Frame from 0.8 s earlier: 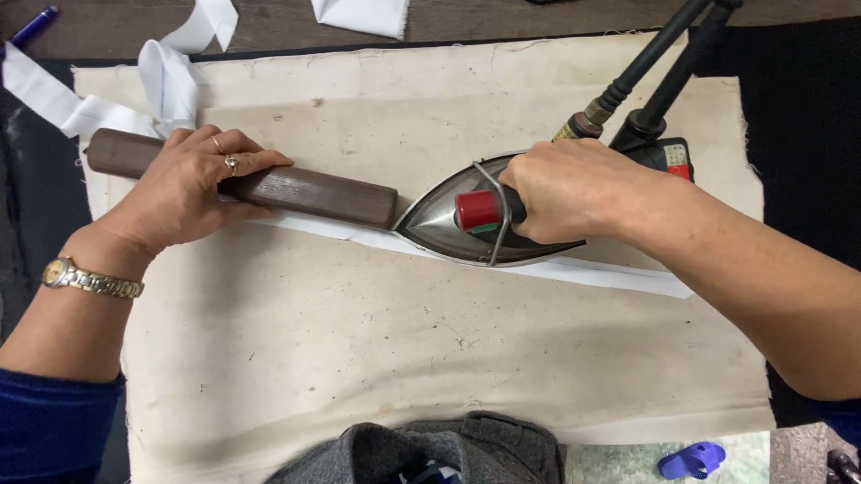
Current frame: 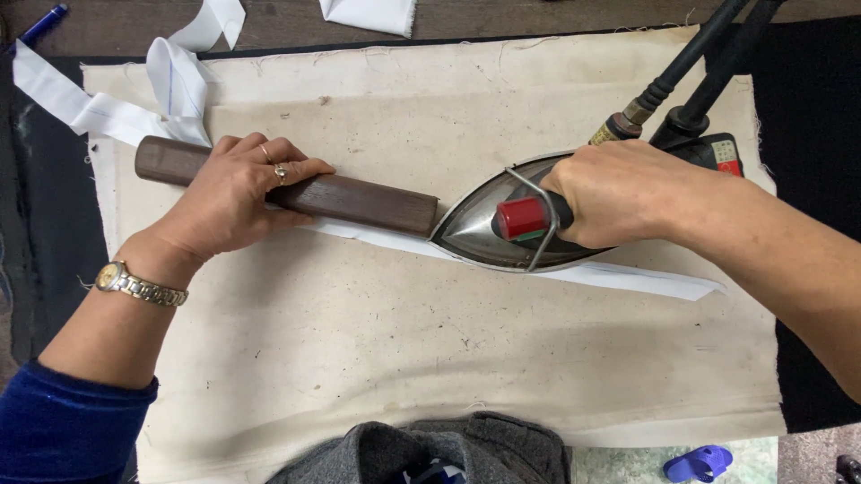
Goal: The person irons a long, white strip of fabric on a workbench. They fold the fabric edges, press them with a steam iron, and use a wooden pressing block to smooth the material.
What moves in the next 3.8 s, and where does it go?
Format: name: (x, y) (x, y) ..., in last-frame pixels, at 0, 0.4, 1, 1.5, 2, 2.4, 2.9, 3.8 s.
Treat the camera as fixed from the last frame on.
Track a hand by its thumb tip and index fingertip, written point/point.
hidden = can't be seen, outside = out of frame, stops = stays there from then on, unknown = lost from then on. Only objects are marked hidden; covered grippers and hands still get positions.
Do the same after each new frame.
steam iron with red button: (562, 212) (600, 215) (660, 218) (724, 218) (749, 220) (760, 199) (747, 195) (708, 169)
wooden pressing block: (288, 187) (324, 195) (382, 208) (429, 214) (463, 219) (479, 221) (523, 227) (392, 164)
left hand: (310, 220)/(331, 167) (344, 227)/(367, 176) (393, 238)/(425, 189) (436, 243)/(475, 201) (472, 250)/(511, 204) (490, 252)/(526, 205) (531, 258)/(569, 211) (416, 205)/(426, 156)
right hand: (566, 222)/(587, 224) (608, 229)/(625, 230) (677, 236)/(689, 241) (739, 240)/(756, 244) (776, 245)/(797, 243) (787, 206)/(820, 214) (765, 191)/(809, 206) (722, 173)/(743, 115)

